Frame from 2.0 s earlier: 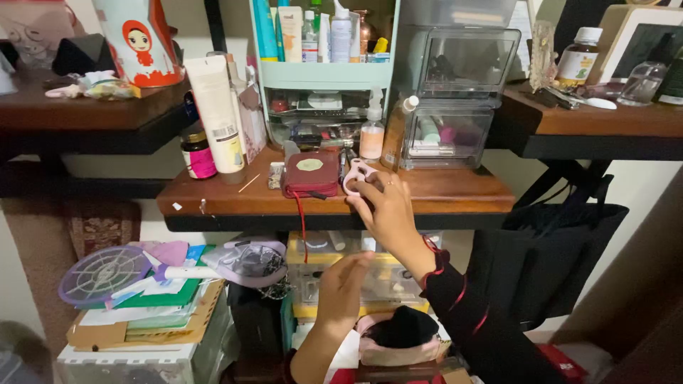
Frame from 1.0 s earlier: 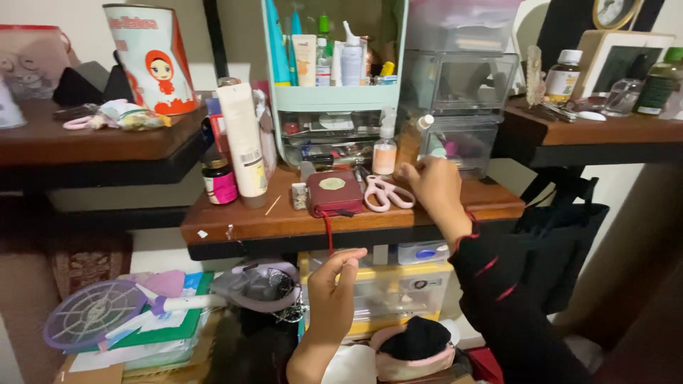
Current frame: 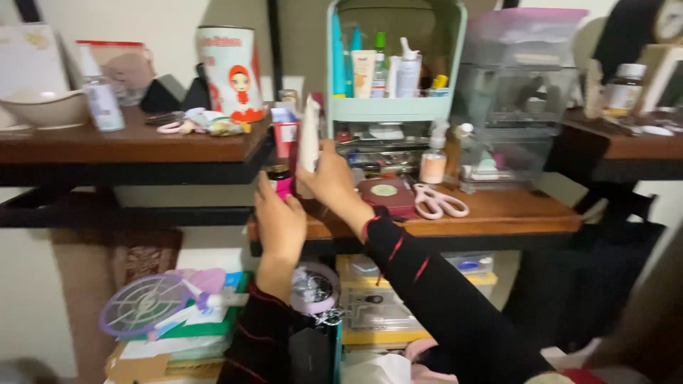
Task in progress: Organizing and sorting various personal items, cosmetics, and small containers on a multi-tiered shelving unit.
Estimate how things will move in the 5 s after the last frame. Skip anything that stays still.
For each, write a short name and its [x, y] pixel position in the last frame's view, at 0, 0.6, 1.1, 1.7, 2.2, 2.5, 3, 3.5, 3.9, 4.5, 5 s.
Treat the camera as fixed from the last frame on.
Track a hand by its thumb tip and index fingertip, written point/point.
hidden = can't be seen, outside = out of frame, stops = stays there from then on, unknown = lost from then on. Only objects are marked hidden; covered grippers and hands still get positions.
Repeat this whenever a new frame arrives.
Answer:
large cream lotion tube: [309, 144] [523, 140] [565, 162] [563, 157] [555, 144] [551, 141] [556, 140] [532, 151] stops
dark jar with pink label: [280, 182] [281, 163] [453, 190] [474, 194] [498, 178] [503, 180] [513, 181] [492, 189] stops
blue and red cardboard box: [285, 133] [285, 133] [285, 133] [285, 133] [285, 133] [285, 133] [285, 133] [285, 133] [268, 147] [277, 151] [275, 152]
flat pinkish packet: [316, 153] [316, 153] [316, 153] [316, 153] [316, 153] [316, 153] [316, 153] [316, 153] [302, 154] [314, 162] [308, 154]
left hand: [287, 196]/[261, 172] [305, 172]/[281, 158] [485, 204]/[462, 172] [508, 207]/[491, 177] [518, 191]/[504, 171] [520, 190]/[503, 171] [522, 189]/[494, 162] [328, 180]/[323, 168] [269, 173]/[254, 160] [273, 170]/[278, 166] [276, 177]/[272, 169]
right hand: [298, 170]/[322, 146] [522, 149]/[521, 137] [556, 179]/[571, 161] [561, 178]/[567, 165] [546, 179]/[575, 177] [542, 178]/[566, 177] [541, 188]/[569, 178] [408, 182]/[413, 178] [289, 154]/[290, 122] [304, 139]/[304, 133] [284, 133]/[286, 130]

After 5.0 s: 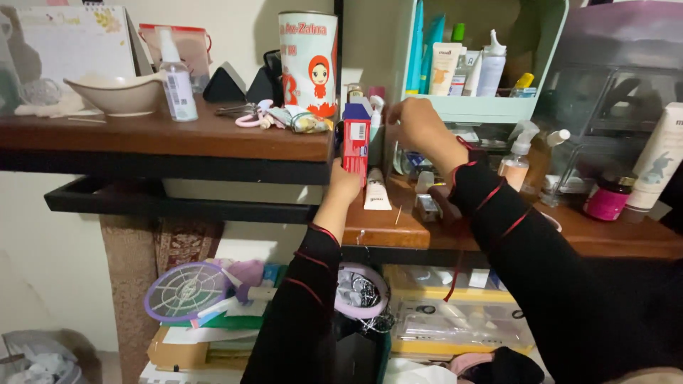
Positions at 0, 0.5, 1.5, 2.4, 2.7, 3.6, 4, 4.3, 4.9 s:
blue and red cardboard box: [355, 144] [359, 141] [358, 144] [365, 144] [362, 144] [372, 154] [386, 163] [382, 159] [394, 160]
small white tube: [376, 192] [376, 192] [373, 192] [371, 108] [365, 105] [358, 122] stops
left hand: [356, 169]/[350, 161] [359, 170]/[357, 168] [358, 172]/[349, 158] [359, 174]/[345, 157] [356, 170]/[341, 155] [368, 175]/[359, 158] [392, 172]/[358, 121] [389, 170]/[360, 117] [400, 182]/[374, 119]
right hand: [390, 125]/[390, 122] [390, 122]/[398, 119] [383, 202]/[365, 193] [373, 123]/[375, 107] [376, 121]/[369, 107] [376, 136]/[374, 118] [394, 158]/[383, 103] [399, 161]/[393, 113] [415, 133]/[401, 138]

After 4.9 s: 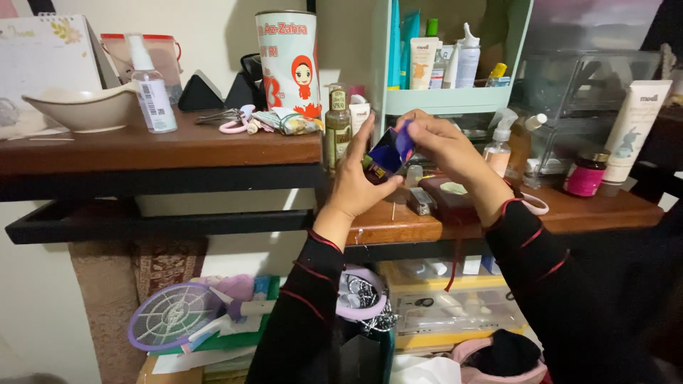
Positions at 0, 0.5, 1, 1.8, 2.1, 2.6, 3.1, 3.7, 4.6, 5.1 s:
blue and red cardboard box: [388, 155] [384, 150] [379, 153] [378, 150] [399, 148] [341, 141] stops
left hand: [399, 176]/[370, 115] [406, 174]/[373, 127] [376, 158]/[367, 135] [382, 164]/[366, 135] [364, 168]/[340, 137] [345, 166]/[330, 146] [354, 171]/[317, 150] [349, 175]/[322, 153] [341, 167]/[322, 150] [350, 163]/[346, 169]
right hand: [412, 125]/[398, 132] [395, 138]/[394, 121] [389, 148]/[392, 135] [384, 168]/[386, 156] [401, 134]/[408, 110] [342, 143]/[338, 108] [341, 152]/[352, 110] [345, 150]/[359, 104] [433, 172]/[433, 159] [568, 169]/[598, 146]

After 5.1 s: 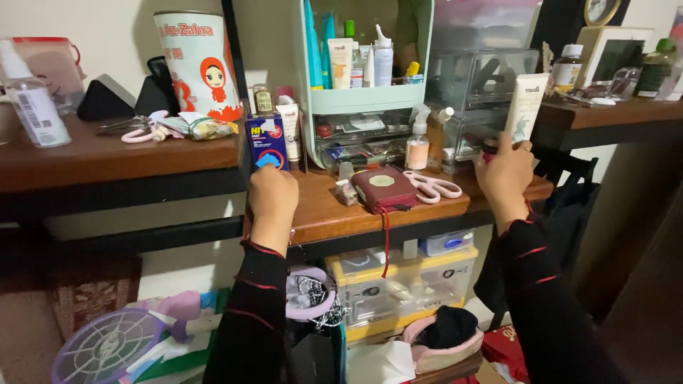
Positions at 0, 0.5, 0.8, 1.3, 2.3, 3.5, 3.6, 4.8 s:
large cream lotion tube: [525, 115] [525, 115] [525, 115] [525, 115] [517, 117] [294, 130] [293, 131] [287, 128]
dark jar with pink label: [492, 153] [348, 144] [302, 160] [292, 166] [295, 161] hidden hidden hidden
blue and red cardboard box: [268, 145] [262, 148] [260, 150] [252, 148] [258, 150] stops
left hand: [281, 171]/[278, 177] [272, 176]/[271, 168] [274, 179]/[274, 174] [277, 179]/[272, 170] [285, 175]/[281, 169] [279, 176]/[277, 168] [280, 177]/[278, 168] [282, 171]/[282, 164]
right hand: [480, 159]/[501, 137] [335, 159]/[349, 120] [302, 165]/[301, 137] [301, 149]/[299, 138] [511, 117]/[549, 99] [290, 159]/[317, 132] [290, 162]/[319, 135] [408, 110]/[424, 91]

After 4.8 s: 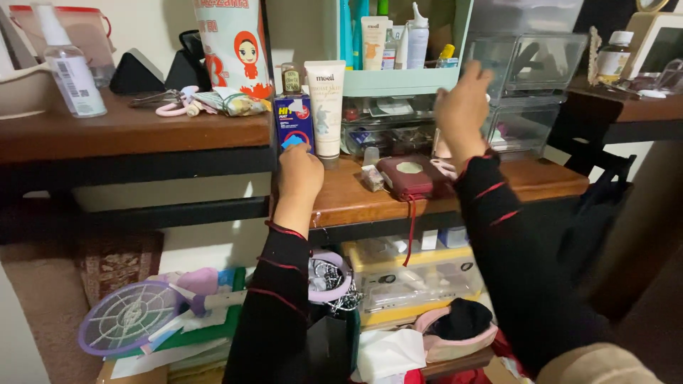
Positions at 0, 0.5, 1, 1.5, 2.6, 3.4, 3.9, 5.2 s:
peach trigger spray bottle: [444, 139] [422, 98] [339, 145] [338, 145] [336, 146] [325, 139] [321, 133] [303, 146]
tan refill pouch with spout: [467, 127] [467, 127] [467, 127] [467, 127] [467, 127] [467, 141] [399, 148] [365, 143]
left hand: [307, 152]/[308, 145] [305, 154]/[305, 146] [342, 154]/[331, 142] [337, 154]/[324, 144] [331, 151]/[321, 147] [338, 151]/[305, 138] [345, 156]/[316, 141] [310, 162]/[296, 155]
right hand: [442, 93]/[461, 73] [439, 57]/[440, 46] [340, 111]/[341, 105] [475, 94]/[494, 89] [463, 123]/[468, 120] [446, 119]/[405, 133] [394, 128]/[353, 156] [364, 150]/[364, 146]

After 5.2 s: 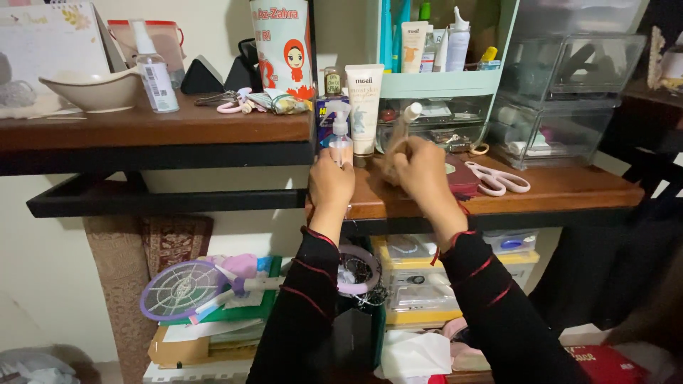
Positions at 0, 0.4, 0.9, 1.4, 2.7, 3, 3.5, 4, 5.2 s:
peach trigger spray bottle: [340, 146] [343, 148] [344, 150] [345, 149] hidden hidden [326, 150] stops
tan refill pouch with spout: [398, 144] [386, 139] [385, 140] [379, 152] hidden hidden hidden hidden hidden
clear mist bottle with white label: [154, 75] [154, 75] [154, 75] [154, 75] [154, 75] [154, 75] [150, 80] [380, 92] [358, 151]
left hand: [346, 162]/[333, 154] [348, 164]/[334, 155] [348, 166]/[337, 157] [355, 163]/[338, 147] [301, 163]/[303, 172] [288, 166]/[290, 161] [133, 149]/[149, 149] [261, 193]/[270, 187] [340, 184]/[328, 170]
right hand: [400, 153]/[400, 149] [390, 151]/[391, 143] [379, 145]/[385, 138] [384, 160]/[391, 148] [318, 140]/[320, 130] [290, 112]/[292, 106] [114, 82]/[162, 54] [344, 111]/[376, 86] [319, 103]/[338, 90]

